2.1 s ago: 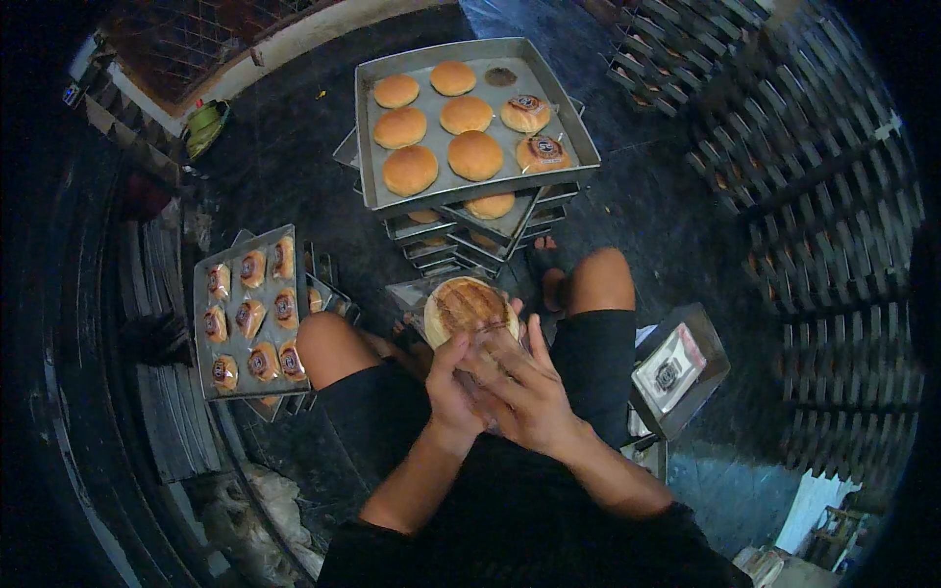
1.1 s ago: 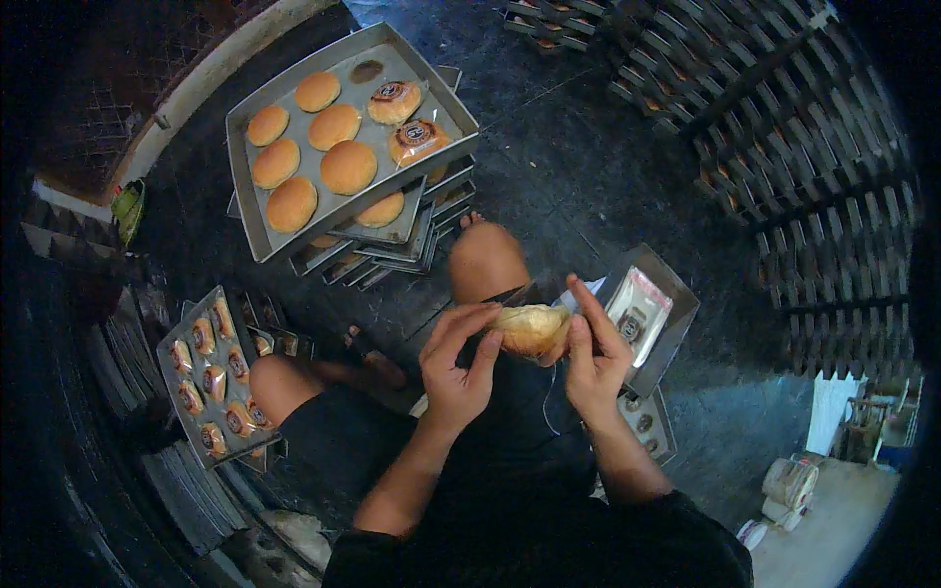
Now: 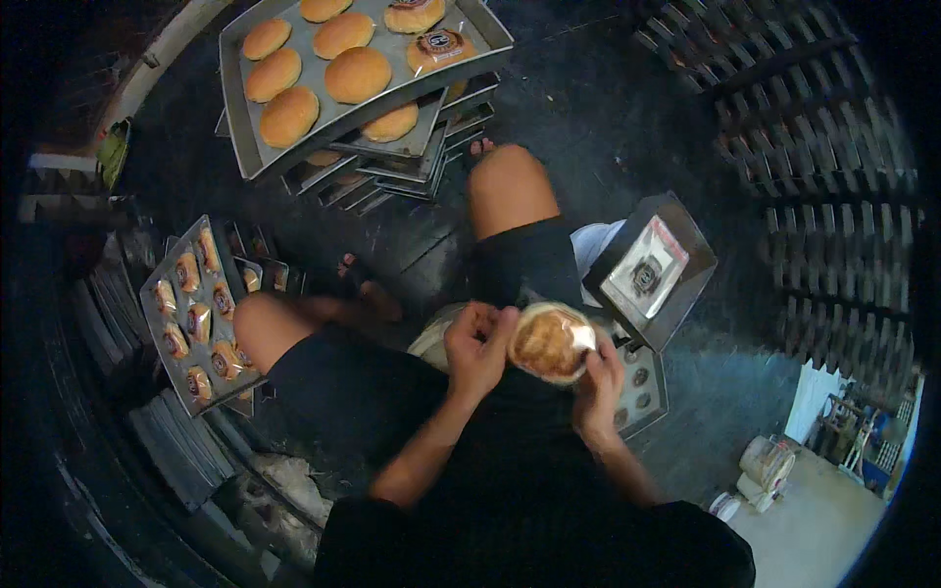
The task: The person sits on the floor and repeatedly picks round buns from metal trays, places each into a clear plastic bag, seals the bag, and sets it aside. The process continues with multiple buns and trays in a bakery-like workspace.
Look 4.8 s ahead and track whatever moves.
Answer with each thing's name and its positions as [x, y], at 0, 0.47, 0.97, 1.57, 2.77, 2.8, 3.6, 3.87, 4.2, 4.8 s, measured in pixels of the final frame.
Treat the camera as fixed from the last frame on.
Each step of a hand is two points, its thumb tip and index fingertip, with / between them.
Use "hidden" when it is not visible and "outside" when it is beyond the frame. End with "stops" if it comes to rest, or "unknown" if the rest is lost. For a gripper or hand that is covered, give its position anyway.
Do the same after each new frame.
round golden bun: [553, 343] outside outside stops
round golden bun: [326, 6] [326, 6] [326, 6] [326, 6] outside [331, 1] [454, 229] [499, 286] [510, 298] [374, 283]
clear plastic bag with logo: [553, 343] outside outside stops
clear plastic bag with logo: [648, 270] [646, 266] [644, 261] [644, 267] [369, 247] [370, 242] [356, 263] [432, 293] [454, 293] [327, 283]
left hand: [504, 314]/[496, 321] [387, 268]/[382, 249] [435, 309]/[426, 294] [532, 307]/[508, 271] [319, 254]/[335, 254] [322, 256]/[338, 256] [295, 265]/[318, 278] [365, 284]/[379, 308] [396, 290]/[362, 243] [373, 345]/[360, 235]
right hand: [591, 348]/[585, 327] [390, 43]/outside [650, 256]/[657, 242] [651, 254]/[657, 245] [326, 14]/outside [327, 5]/outside [451, 262]/[457, 182] [557, 275]/[528, 240] [546, 337]/[541, 266] [429, 347]/[392, 322]

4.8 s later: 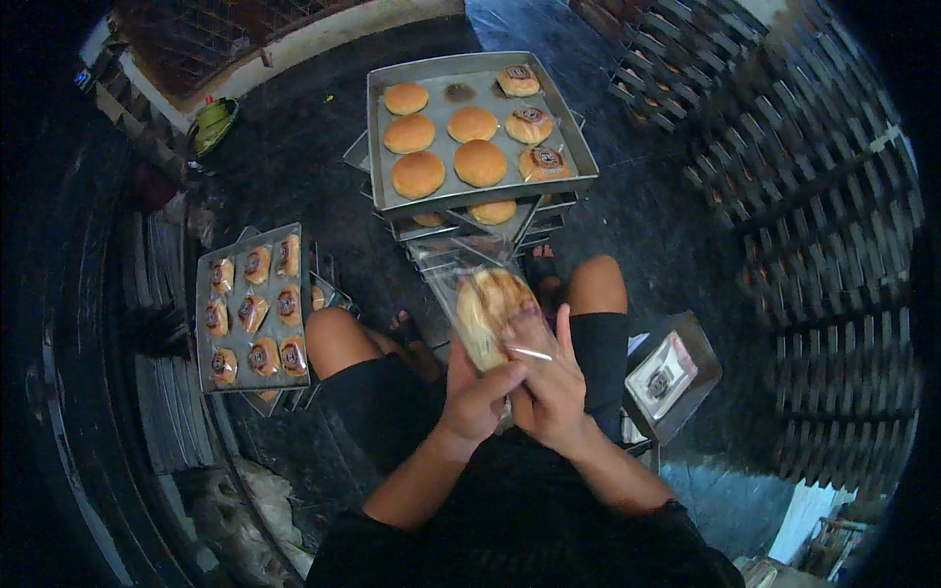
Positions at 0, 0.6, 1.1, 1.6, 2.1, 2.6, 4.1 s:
round golden bun: [496, 316] [459, 306] [584, 366] [585, 376] [566, 386] [581, 411] [472, 84]
clear plastic bag with logo: [478, 301] [457, 315] [576, 379] [578, 378] [565, 380] [579, 414] [472, 81]
left hand: [490, 354]/[484, 285] [431, 307]/[485, 282] [533, 355]/[550, 353] [571, 341]/[567, 338] [543, 340]/[542, 338] [555, 379]/[545, 377] [623, 391]/[612, 338]
right hand: [510, 378]/[499, 346] [484, 387]/[479, 362] [626, 364]/[628, 355] [641, 357]/[638, 362] [627, 370]/[625, 380] [593, 422]/[605, 410] [686, 349]/[693, 349]

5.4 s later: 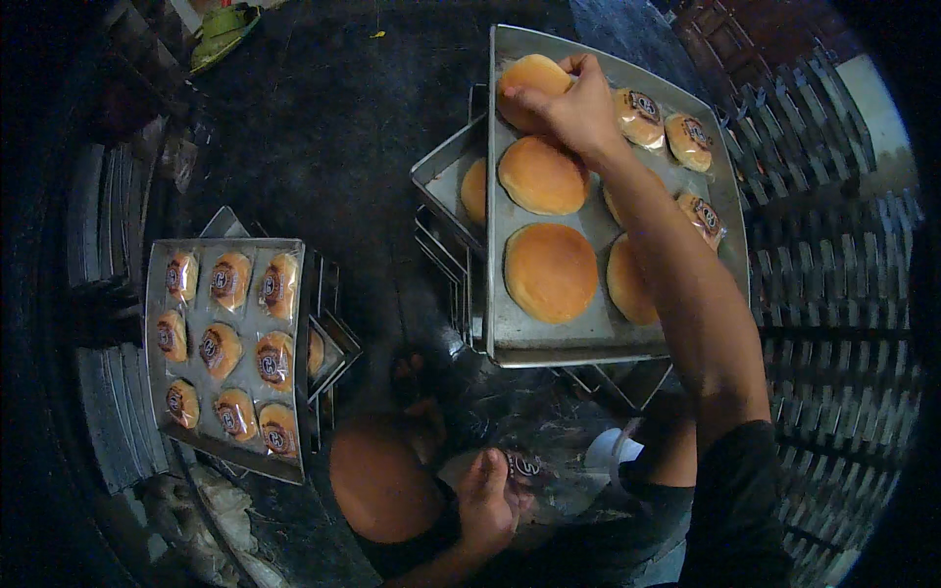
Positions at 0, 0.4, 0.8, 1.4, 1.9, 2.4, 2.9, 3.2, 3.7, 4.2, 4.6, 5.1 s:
round golden bun: [532, 91] [633, 463] [657, 549] [597, 553] [568, 478] [656, 511] [646, 523] [613, 545] [524, 80] stops
clear plastic bag with logo: [544, 463] [512, 439] [621, 514] [567, 515] [555, 479] [651, 507] [643, 520] [613, 542] [525, 75] stops
clear plastic bag with logo: hidden [691, 503] [691, 503] [691, 503] [691, 503] [691, 503] [691, 503] [691, 503] [691, 503] [665, 483] [734, 528] [556, 493]
left hand: [494, 456]/[510, 456] [453, 448]/[470, 449] [615, 539]/[608, 506] outside/[663, 537] [580, 534]/[627, 500] [655, 535]/[667, 517] [651, 537]/[646, 535] [615, 530]/[607, 524] [524, 522]/[520, 506] [611, 516]/[609, 500] [704, 522]/[707, 503] [479, 450]/[493, 448]
right hand: [515, 84]/[560, 66] [669, 466]/[669, 413] [660, 568]/[675, 538] outside outside [704, 541]/[705, 533] [691, 554]/[687, 556] [643, 576]/[657, 550] [573, 489]/[578, 471] [675, 479]/[679, 473] [741, 512]/[747, 510] [666, 419]/[661, 383]

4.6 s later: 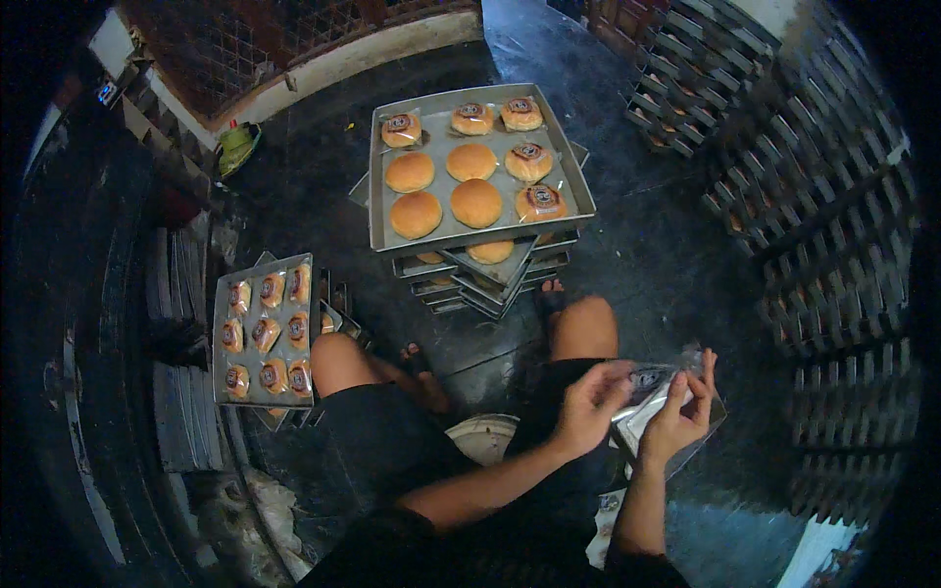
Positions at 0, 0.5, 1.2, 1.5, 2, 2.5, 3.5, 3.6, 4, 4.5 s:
round golden bun: [410, 172] [410, 172] [443, 184] [536, 331] [527, 395] [464, 369] [502, 354] [491, 353] [565, 393] [589, 393]
clear plastic bag with logo: [659, 382] [455, 352] [412, 319] [444, 343] [496, 369] [434, 335] [495, 361] [488, 366] [555, 407] [587, 398]
left hand: [624, 385]/[623, 366] [406, 330]/[418, 333] [385, 330]/[394, 333] [392, 329]/[403, 335] [466, 373]/[492, 345] [428, 401]/[451, 316] [463, 340]/[510, 325] [455, 335]/[500, 322] [522, 383]/[542, 376] [566, 389]/[563, 387]
right hand: [677, 374]/[686, 372] [469, 250]/[474, 238] [428, 190]/[450, 161] [526, 339]/[531, 313] [530, 443]/[533, 401] [482, 426]/[461, 391] [487, 443]/[493, 432] [480, 496]/[484, 484] [596, 414]/[600, 402] [623, 395]/[622, 390]

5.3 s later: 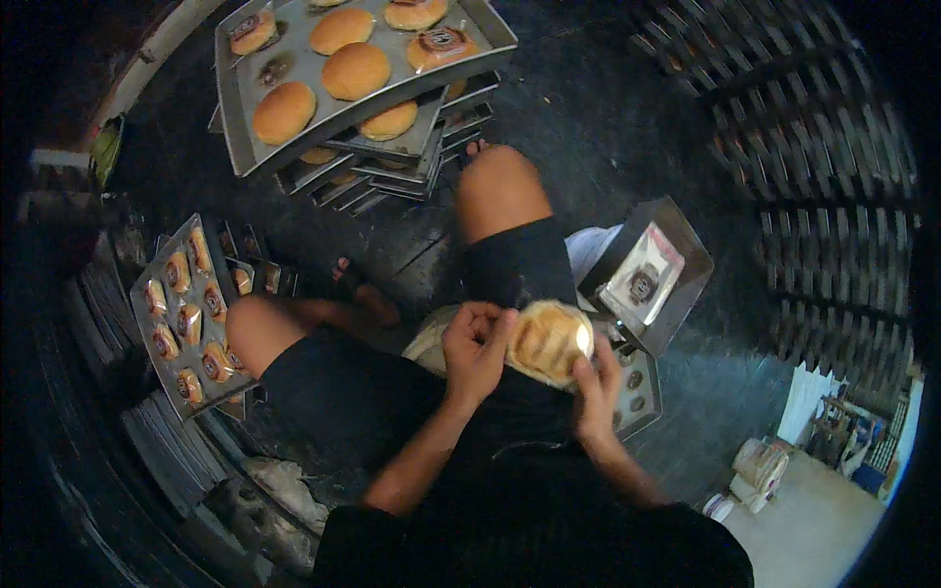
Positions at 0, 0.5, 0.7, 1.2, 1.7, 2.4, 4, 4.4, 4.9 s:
round golden bun: [551, 341] [262, 60] stops
round golden bun: [284, 112] [284, 112] [284, 112] [284, 112] [284, 112] [304, 111] [371, 342] [379, 325] [393, 271]
clear plastic bag with logo: [551, 341] [259, 57] stops
clear plastic bag with logo: [645, 276] [645, 276] [645, 276] [641, 277] [529, 219] [329, 289] [301, 312] [339, 301] [395, 293]
left hand: [504, 314]/[498, 315] [379, 314]/[375, 300] [403, 332]/[396, 319] [534, 289]/[522, 257] [463, 252]/[474, 257] [277, 317]/[287, 301] [360, 401]/[347, 285] [385, 377]/[342, 262] [339, 286]/[398, 244]
right hand: [571, 355]/[580, 337] [301, 266]/[251, 224] [562, 255]/[564, 239] [664, 258]/[666, 257] [569, 240]/[584, 225] [279, 124]/[302, 80] [425, 396]/[372, 368] [419, 377]/[382, 350] [444, 380]/[442, 358]

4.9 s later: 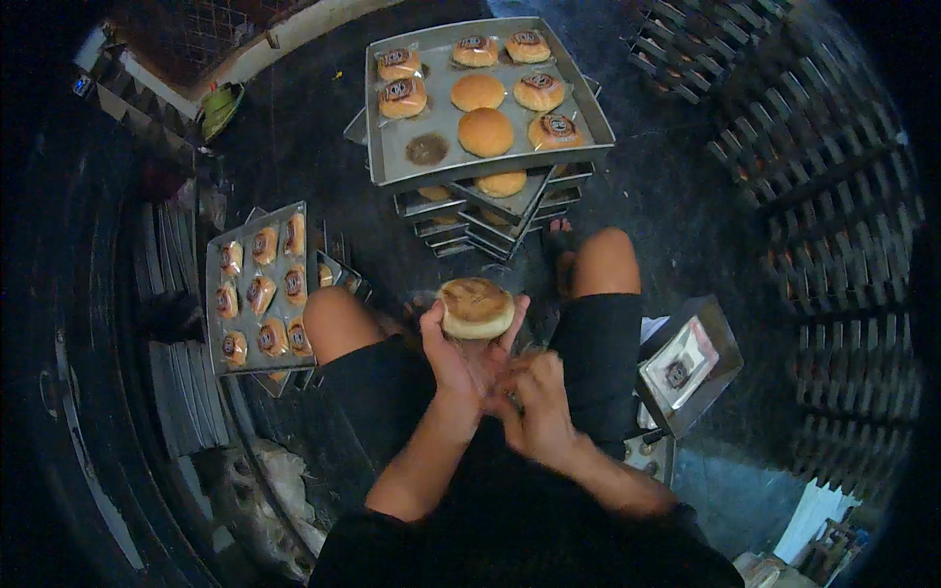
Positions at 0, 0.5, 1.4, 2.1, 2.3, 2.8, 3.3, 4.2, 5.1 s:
round golden bun: [475, 307] [603, 342] [586, 383] [407, 144] stops
round golden bun: [478, 93] [478, 93] [478, 93] [478, 93] [478, 93] [478, 93] [478, 93] [475, 92] [609, 314]
clear plastic bag with logo: [475, 323] [603, 347] [586, 384] [405, 140] stops
clear plastic bag with logo: [679, 366] [679, 366] [679, 366] [679, 366] [672, 364] [689, 349] [591, 303] [473, 285] [498, 305]
left hand: [437, 303]/[488, 284] [563, 338]/[557, 313] [548, 354]/[539, 341] [465, 364]/[464, 359] [518, 338]/[517, 332] [655, 361]/[641, 302] [540, 301]/[541, 299] [412, 282]/[426, 280] [435, 296]/[447, 311]
right hand: [499, 402]/[504, 382] [646, 354]/[644, 341] [581, 402]/[604, 375] [682, 345]/[687, 335] [684, 361]/[689, 350] [696, 334]/[698, 334] [625, 306]/[639, 289] [467, 102]/[476, 75] [649, 333]/[627, 288]

